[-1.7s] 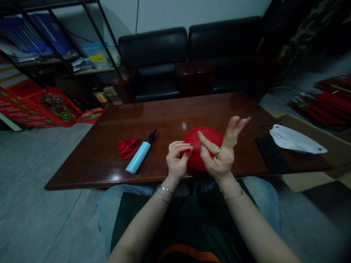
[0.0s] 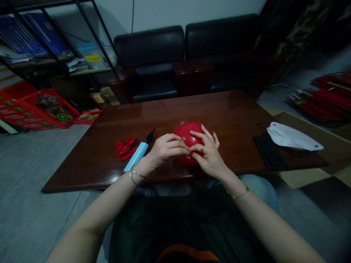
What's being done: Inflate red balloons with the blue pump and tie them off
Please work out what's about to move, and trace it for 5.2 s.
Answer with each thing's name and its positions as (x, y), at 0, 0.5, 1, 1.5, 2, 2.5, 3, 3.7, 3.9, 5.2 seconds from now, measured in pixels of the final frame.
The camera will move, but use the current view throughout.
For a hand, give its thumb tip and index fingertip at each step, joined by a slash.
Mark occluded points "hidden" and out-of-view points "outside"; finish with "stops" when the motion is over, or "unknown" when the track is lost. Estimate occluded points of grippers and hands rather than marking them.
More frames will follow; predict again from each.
inflated red balloon: (190, 140) (187, 143) (182, 147) (183, 146) (182, 149) (187, 143) (182, 145) (178, 152) (176, 151) (175, 149)
thin yellow rubber band: (189, 152) (188, 153) (181, 150) (180, 148) (183, 147) (183, 146) (186, 147) (183, 149) (181, 149) hidden
left hand: (187, 154)/(190, 154) (187, 158)/(184, 158) (180, 153)/(175, 148) (179, 147)/(175, 142) (182, 147)/(175, 140) (182, 139)/(177, 135) (189, 153)/(184, 142) (182, 154)/(182, 143) (180, 153)/(182, 144) (177, 153)/(177, 148)
right hand: (191, 151)/(188, 154) (189, 152)/(189, 154) (187, 152)/(186, 151) (185, 152)/(182, 151) (187, 152)/(183, 149) (186, 151)/(185, 152) (189, 150)/(188, 148) (190, 156)/(187, 151) (187, 156)/(185, 152) (184, 156)/(180, 153)

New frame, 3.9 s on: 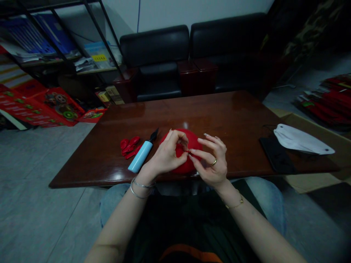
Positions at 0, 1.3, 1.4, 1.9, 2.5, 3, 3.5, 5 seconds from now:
inflated red balloon: (182, 150) (181, 149) (180, 149) (176, 146) (173, 145) (175, 145) (204, 132) (205, 133)
left hand: (185, 153)/(188, 144) (182, 153)/(182, 148) (183, 154)/(183, 149) (180, 156)/(180, 146) (174, 153)/(174, 143) (177, 156)/(172, 140) (187, 154)/(182, 132) (197, 153)/(194, 129)
right hand: (192, 156)/(190, 152) (189, 156)/(186, 153) (190, 156)/(186, 154) (186, 155)/(183, 145) (183, 156)/(181, 144) (180, 152)/(176, 146) (194, 153)/(188, 153) (211, 157)/(205, 154)

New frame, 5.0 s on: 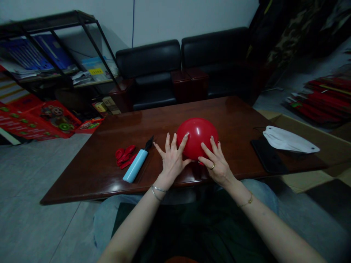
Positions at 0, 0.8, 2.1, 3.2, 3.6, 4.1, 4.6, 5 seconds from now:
inflated red balloon: (197, 139) (235, 134) (245, 133) (246, 134) (245, 133) (248, 133) (251, 135) (251, 135)
left hand: (191, 159)/(186, 136) (228, 152)/(227, 128) (236, 154)/(239, 128) (241, 148)/(237, 128) (241, 149)/(235, 128) (233, 146)/(224, 125) (166, 153)/(152, 140) (145, 161)/(131, 151)
right hand: (203, 162)/(197, 160) (239, 156)/(234, 152) (250, 163)/(247, 155) (252, 142)/(264, 124) (252, 141)/(262, 123) (240, 139)/(252, 120) (183, 159)/(186, 141) (154, 168)/(153, 151)

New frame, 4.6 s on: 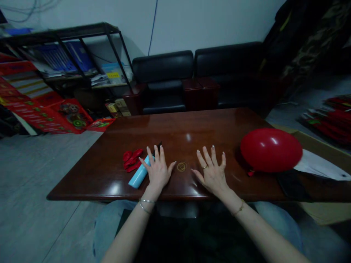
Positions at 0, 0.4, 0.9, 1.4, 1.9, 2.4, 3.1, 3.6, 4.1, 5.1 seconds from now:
blue hand pump: (141, 172) (141, 172) (146, 162) (152, 163) (153, 166) (157, 165) (154, 162) (151, 162) (152, 161) (159, 168)
left hand: (174, 161)/(162, 146) (151, 166)/(139, 155) (152, 165)/(144, 159) (158, 156)/(150, 159) (138, 162)/(137, 156) (128, 173)/(132, 166) (139, 165)/(141, 166) (143, 167)/(145, 166) (143, 167)/(145, 167) (136, 153)/(138, 154)
right hand: (192, 170)/(198, 151) (160, 175)/(161, 158) (155, 177)/(156, 160) (161, 172)/(162, 159) (145, 183)/(149, 167) (154, 181)/(154, 168) (147, 172)/(150, 168) (150, 167)/(149, 168) (149, 166)/(150, 164) (160, 174)/(167, 168)

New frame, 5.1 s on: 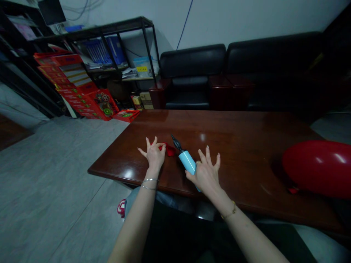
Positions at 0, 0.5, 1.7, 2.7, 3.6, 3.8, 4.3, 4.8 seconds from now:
blue hand pump: (188, 164) (192, 170) (198, 179) (211, 192) (205, 192) (205, 192) (204, 190) (203, 189)
uninflated red balloon: (169, 150) (167, 142) (176, 145) (178, 154) (176, 153) (175, 153) (175, 154) (177, 156)
left hand: (164, 145)/(165, 146) (166, 139)/(168, 139) (176, 145)/(178, 143) (180, 152)/(181, 153) (181, 159)/(182, 157) stops
right hand: (187, 169)/(194, 164) (195, 180)/(200, 174) (198, 188)/(204, 184) (213, 199)/(218, 194) (207, 200)/(211, 196) (207, 200)/(211, 195) (206, 198)/(210, 193) (205, 198)/(210, 193)

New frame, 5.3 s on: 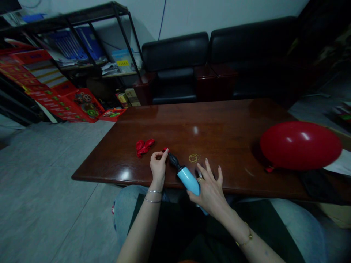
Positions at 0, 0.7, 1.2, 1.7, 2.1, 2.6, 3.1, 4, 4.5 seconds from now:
blue hand pump: (189, 180) (187, 179) (187, 178) (186, 171) (186, 164) (186, 165) (185, 165) (186, 166) (197, 175)
uninflated red balloon: (165, 150) (159, 148) (162, 146) (162, 142) (162, 139) (166, 136) (161, 140) (159, 136) (159, 136)
left hand: (166, 150)/(165, 154) (167, 151)/(169, 148) (165, 148)/(170, 149) unknown
right hand: (190, 188)/(195, 183) (188, 188)/(192, 183) (188, 185)/(192, 180) (188, 177)/(193, 169) (185, 171)/(191, 165) (185, 171)/(190, 166) (185, 171)/(190, 166) (188, 172)/(192, 168) (197, 180)/(203, 178)

